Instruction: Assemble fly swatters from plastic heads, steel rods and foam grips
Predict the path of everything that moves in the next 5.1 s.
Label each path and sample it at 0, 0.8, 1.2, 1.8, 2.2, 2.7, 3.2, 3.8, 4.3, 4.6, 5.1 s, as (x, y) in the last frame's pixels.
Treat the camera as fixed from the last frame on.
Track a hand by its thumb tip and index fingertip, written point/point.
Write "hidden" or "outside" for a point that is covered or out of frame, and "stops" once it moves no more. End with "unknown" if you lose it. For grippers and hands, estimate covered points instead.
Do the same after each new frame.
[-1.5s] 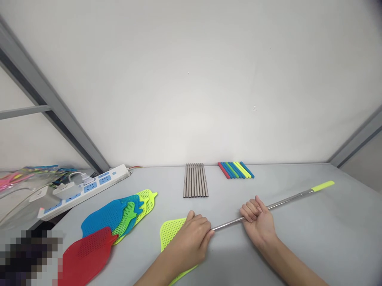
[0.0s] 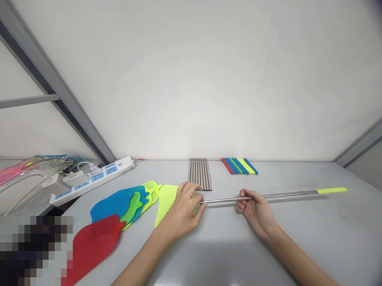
neon yellow fly swatter with telescopic steel rod and yellow grip: (242, 199) (252, 196) (254, 196) (260, 197) (259, 197) (258, 197) (257, 197) (257, 198) (256, 197) (256, 197) (253, 198)
left hand: (204, 204)/(204, 208) (208, 211)/(207, 196) (206, 211)/(206, 184) (212, 221)/(213, 192) (211, 220)/(214, 193) (214, 218)/(214, 195) (215, 214)/(213, 192) (214, 211)/(213, 191) (203, 195)/(206, 186) (195, 188)/(202, 185) (194, 188)/(202, 188)
right hand: (248, 190)/(246, 196) (253, 188)/(252, 194) (254, 187)/(254, 193) (259, 185)/(259, 197) (258, 186)/(259, 197) (256, 187)/(257, 197) stops

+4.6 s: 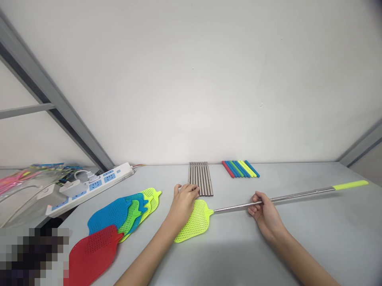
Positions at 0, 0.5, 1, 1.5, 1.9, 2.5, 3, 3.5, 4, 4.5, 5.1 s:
neon yellow fly swatter with telescopic steel rod and yellow grip: (258, 203) (255, 203) (257, 203) (255, 203) (251, 205) (250, 212) (249, 214) (250, 214) (246, 211) (252, 204) (251, 198)
left hand: (195, 194)/(202, 191) (194, 195)/(203, 193) (188, 200)/(202, 192) (193, 194)/(200, 190) (217, 218)/(215, 214) (218, 230)/(217, 242) (217, 230)/(214, 244) (218, 229)/(215, 243) (216, 223)/(214, 234) (210, 219)/(209, 227) (206, 216)/(204, 224)
right hand: (257, 192)/(258, 201) (257, 191)/(257, 201) (256, 191)/(255, 201) (256, 191)/(256, 201) (256, 191)/(254, 203) (267, 187)/(275, 202) (268, 192)/(273, 210) (261, 195)/(266, 213) (257, 192)/(264, 207) (261, 190)/(264, 195) (251, 193)/(245, 187)

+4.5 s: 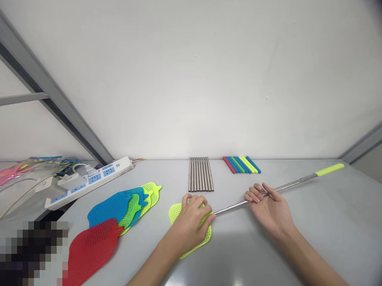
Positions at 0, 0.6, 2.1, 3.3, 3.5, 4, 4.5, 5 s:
neon yellow fly swatter with telescopic steel rod and yellow grip: (254, 199) (254, 194) (248, 195) (254, 195) (254, 199) (248, 208) (247, 211) (247, 211)
left hand: (211, 214)/(210, 222) (207, 211)/(205, 219) (209, 212)/(207, 225) (211, 213)/(207, 227) (212, 217)/(210, 227) (210, 218)/(207, 229) stops
right hand: (264, 185)/(267, 191) (253, 189)/(247, 183) (244, 190)/(235, 185) (270, 182)/(263, 172) (280, 178)/(279, 175) (271, 188)/(280, 203) (268, 191)/(276, 206) (268, 193)/(276, 207)

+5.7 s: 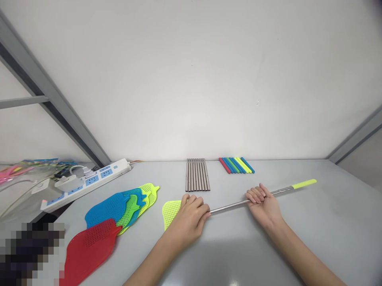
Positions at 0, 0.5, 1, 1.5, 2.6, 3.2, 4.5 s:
neon yellow fly swatter with telescopic steel rod and yellow grip: (239, 203) (236, 199) (234, 198) (234, 199) (235, 204) (235, 207) (231, 212)
left hand: (207, 212)/(207, 220) (207, 211)/(206, 217) (203, 206)/(204, 209) (202, 206)/(204, 209) (203, 214)/(204, 225) (200, 216)/(202, 227) (201, 223)/(208, 229)
right hand: (258, 185)/(265, 197) (254, 185)/(260, 194) (267, 182)/(271, 183) (264, 186)/(269, 187) (263, 186)/(270, 196) (268, 187)/(274, 200) (259, 194)/(265, 207)

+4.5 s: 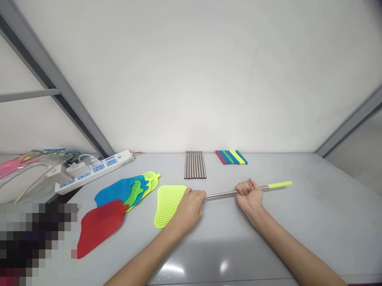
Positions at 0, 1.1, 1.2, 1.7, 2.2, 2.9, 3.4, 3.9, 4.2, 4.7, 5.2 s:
left hand: (197, 202)/(203, 206) (203, 197)/(207, 205) (205, 196)/(207, 205) (204, 193)/(204, 203) (198, 188)/(198, 188) (186, 177)/(189, 172) (186, 177)/(188, 172) (190, 179)/(190, 170) (201, 178)/(201, 168) (204, 177)/(204, 168) (207, 177)/(212, 173)
right hand: (249, 180)/(253, 190) (246, 176)/(252, 186) (245, 176)/(251, 184) (237, 177)/(240, 181) (235, 180)/(239, 182) stops

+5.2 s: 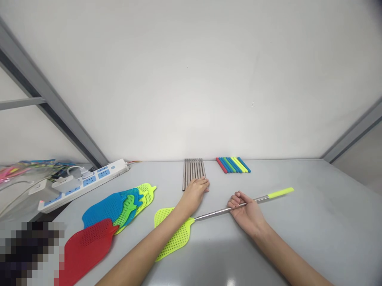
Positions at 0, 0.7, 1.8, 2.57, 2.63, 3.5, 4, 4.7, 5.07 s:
neon yellow fly swatter with telescopic steel rod and yellow grip: (223, 211) (223, 211) (222, 209) (225, 213) (224, 214) (220, 211) (219, 215) (224, 206) (223, 199)
left hand: (208, 189)/(214, 185) (206, 190)/(212, 187) (197, 218)/(192, 226) (203, 221)/(199, 233) (203, 220)/(199, 233) (199, 216)/(196, 228) (203, 220)/(200, 233) (221, 243)/(230, 238) (214, 223)/(225, 227)
right hand: (238, 192)/(241, 196) (237, 191)/(241, 196) (240, 189)/(246, 197) (243, 190)/(248, 205) (242, 190)/(247, 204) (238, 188)/(242, 203) (232, 191)/(237, 206) (238, 187)/(245, 199) (243, 186)/(249, 197)

